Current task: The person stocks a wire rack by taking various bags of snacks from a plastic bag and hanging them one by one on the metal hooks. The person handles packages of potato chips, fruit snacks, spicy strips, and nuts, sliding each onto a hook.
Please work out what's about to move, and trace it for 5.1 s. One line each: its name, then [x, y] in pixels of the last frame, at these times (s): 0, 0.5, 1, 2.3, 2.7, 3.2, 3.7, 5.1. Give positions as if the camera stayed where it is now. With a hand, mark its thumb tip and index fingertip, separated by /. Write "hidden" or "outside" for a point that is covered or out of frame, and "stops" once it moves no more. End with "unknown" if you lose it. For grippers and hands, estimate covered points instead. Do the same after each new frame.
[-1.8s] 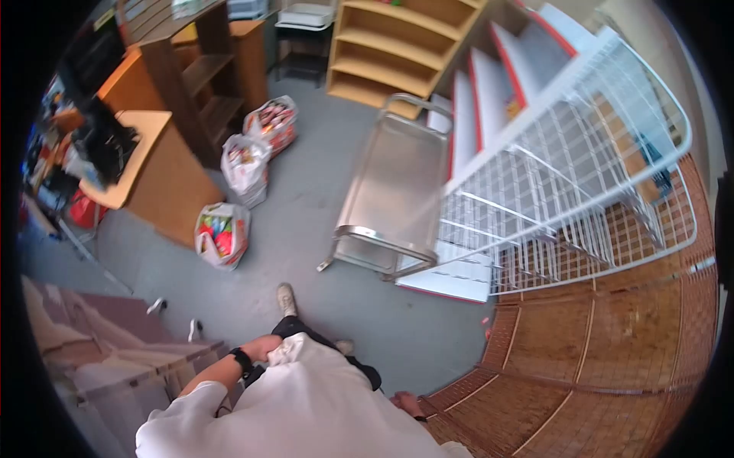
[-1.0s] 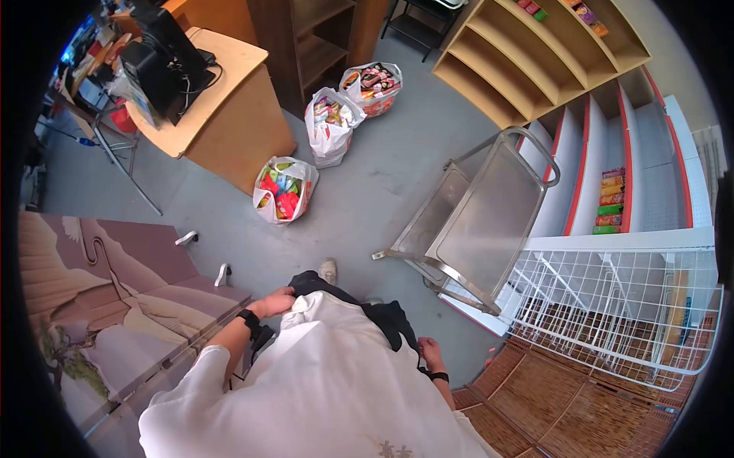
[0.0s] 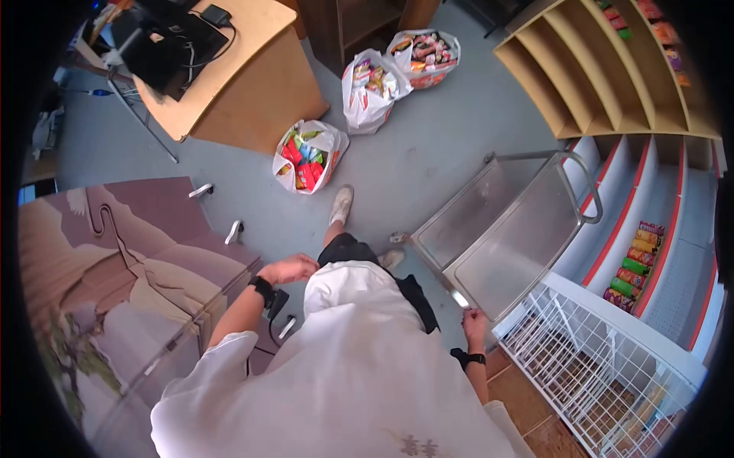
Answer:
white plastic bag of snacks: [309, 157] [309, 157] [309, 154] [555, 283] [520, 327] [531, 332] [529, 329] [534, 312]
left hand: [318, 269]/[322, 273] [298, 172]/[285, 183] [292, 160]/[288, 162] [590, 337]/[589, 337] [534, 377]/[542, 372] [547, 378]/[539, 373] [516, 391]/[518, 378] [540, 351]/[547, 340]
right hand: [467, 311]/[467, 313] [412, 370]/[413, 369] [394, 378]/[389, 380] [338, 377]/[335, 374] [366, 390]/[364, 387] [433, 394]/[431, 391] [509, 410]/[525, 396] [554, 383]/[565, 380]

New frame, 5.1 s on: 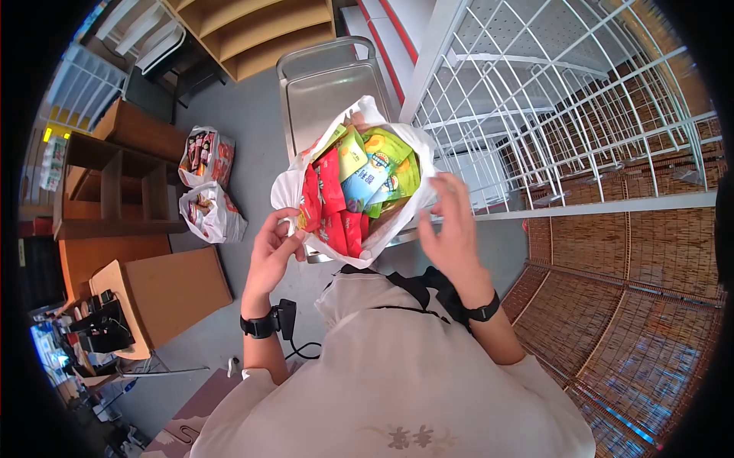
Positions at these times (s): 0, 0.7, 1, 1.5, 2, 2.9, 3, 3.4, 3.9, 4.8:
red snack packet: [329, 183] [316, 201] [364, 211] [510, 315] [563, 307] [633, 179] [628, 181] [632, 191] [628, 174] [588, 84]
left hand: [301, 234]/[300, 214] [286, 223]/[273, 197] [291, 223]/[276, 211] [499, 292]/[509, 256] [565, 317]/[565, 306] [347, 216]/[320, 187] [348, 212]/[322, 183] [339, 210]/[319, 185] [255, 211]/[261, 214] [265, 216]/[251, 213]
right hand: [429, 209]/[437, 184] [332, 207]/[338, 209] [406, 238]/[408, 250] [540, 323]/[538, 314] [580, 322]/[604, 278] [651, 178]/[652, 164] [651, 177]/[652, 160] [652, 176]/[655, 149] [648, 161]/[652, 144] [621, 77]/[614, 74]

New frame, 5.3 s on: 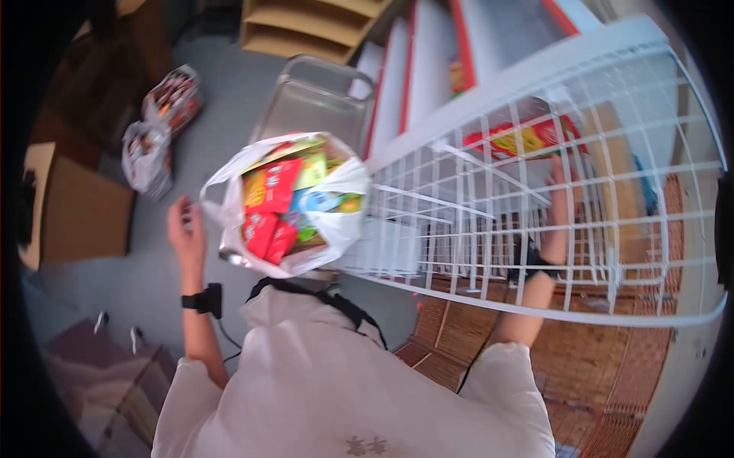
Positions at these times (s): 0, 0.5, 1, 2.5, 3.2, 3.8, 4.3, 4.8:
red snack packet: [270, 187] [274, 181] [275, 217] [545, 282] [545, 244] [523, 151] stops
red snack packet: hidden hidden hidden hidden hidden [259, 229] [269, 218] [242, 232]
left hand: [194, 207]/[186, 197] [280, 203]/[272, 176] [219, 183]/[231, 174] [283, 250]/[276, 216] [285, 252]/[278, 223] [252, 241]/[254, 233] [283, 249]/[270, 228] [205, 255]/[198, 253]
right hand: [554, 165]/[555, 165] [505, 294]/[510, 287] [386, 313]/[385, 295] [579, 283]/[573, 276] [576, 243]/[578, 229] [553, 213]/[558, 210] [402, 308]/[400, 305] [329, 282]/[327, 263]

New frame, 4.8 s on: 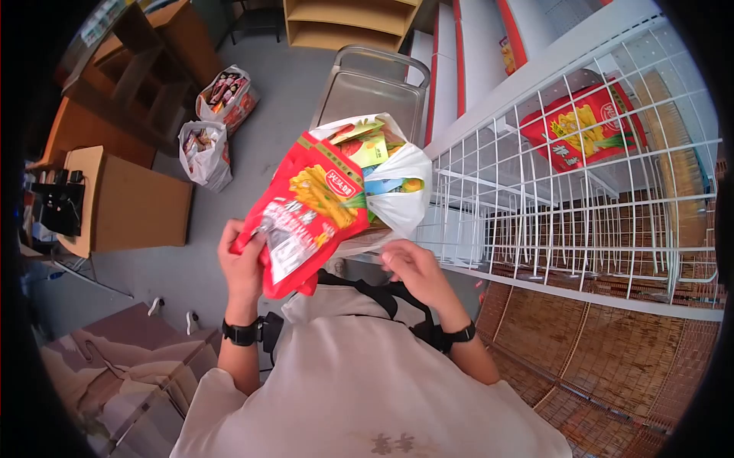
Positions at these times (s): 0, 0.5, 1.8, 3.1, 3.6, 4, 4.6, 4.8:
red snack packet: [302, 214] [390, 276] [602, 315] [595, 210] [588, 142] stops
red snack packet: hidden hidden hidden hidden [346, 214] [325, 200] [313, 210] [334, 240]
left hand: [262, 235]/[254, 233] [331, 265]/[351, 245] [610, 305]/[614, 287] [620, 283]/[613, 247] [359, 223]/[362, 218] [342, 202]/[320, 188] [304, 221]/[310, 222] [299, 244]/[328, 212]
right hand: [388, 264]/[387, 245] [442, 261]/[444, 192] [620, 304]/[620, 297] [627, 181]/[627, 172] [622, 191]/[634, 186] [528, 290]/[530, 283] [442, 287]/[436, 288] [421, 272]/[420, 246]

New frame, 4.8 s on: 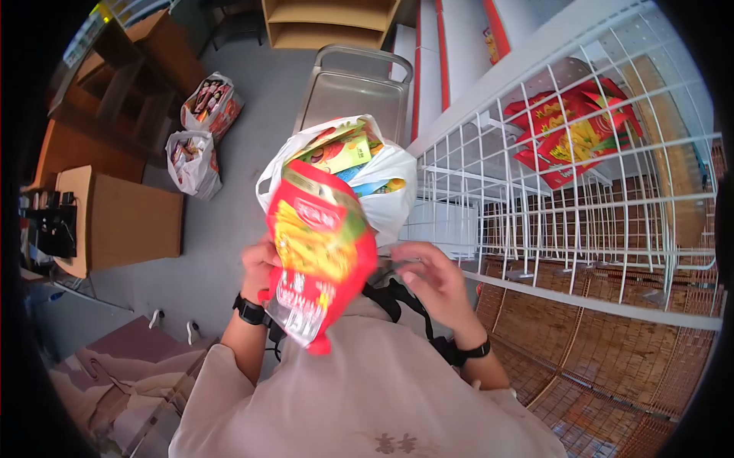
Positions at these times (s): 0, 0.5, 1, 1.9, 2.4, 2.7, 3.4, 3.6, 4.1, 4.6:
red snack packet: [315, 252] [514, 370] [605, 292] [622, 262] [621, 258] [613, 235] [585, 171] stops
left hand: [280, 259]/[307, 224] [471, 331]/[487, 302] [596, 284]/[599, 260] [634, 272]/[638, 262] [637, 287]/[634, 271] [628, 256]/[624, 228] [334, 228]/[325, 214] [304, 200]/[300, 203] [302, 183]/[309, 195] [309, 165]/[314, 173]
right hand: [404, 280]/[401, 254] [567, 363]/[564, 356] [618, 273]/[620, 262] [647, 252]/[641, 231] [643, 256]/[643, 227] [644, 228]/[640, 211] [613, 246]/[623, 238] [538, 296]/[539, 294] [427, 321]/[421, 316] [417, 326]/[411, 321]

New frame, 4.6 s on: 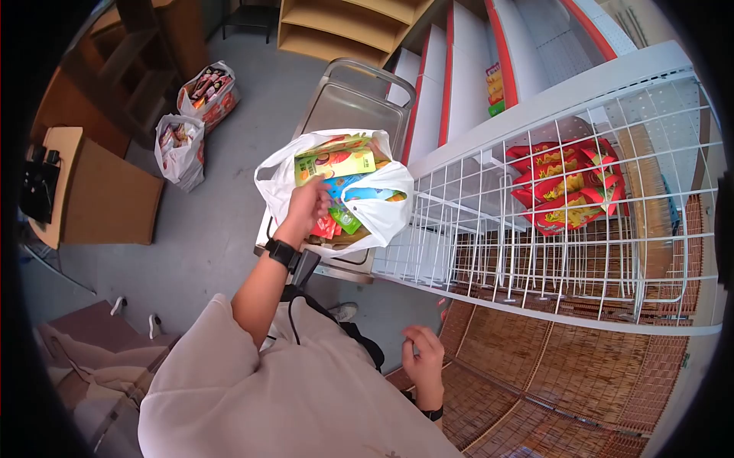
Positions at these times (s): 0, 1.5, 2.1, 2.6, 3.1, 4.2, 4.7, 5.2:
light green fruit snack pouches: [335, 163] [465, 402] [513, 389] [551, 348] [580, 298] [582, 288] [582, 253] [589, 210]
left hand: [317, 173]/[319, 182] [481, 416]/[491, 419] [511, 405]/[514, 396] [566, 344]/[561, 340] [599, 292]/[589, 290] [602, 291]/[593, 282] [599, 271]/[592, 257] [538, 347]/[534, 333]
right hand: [412, 339]/[408, 333] [492, 401]/[492, 383] [530, 399]/[539, 390] [575, 351]/[578, 345] [613, 294]/[612, 288] [617, 284]/[617, 278] [620, 247]/[616, 240] [605, 197]/[611, 190]

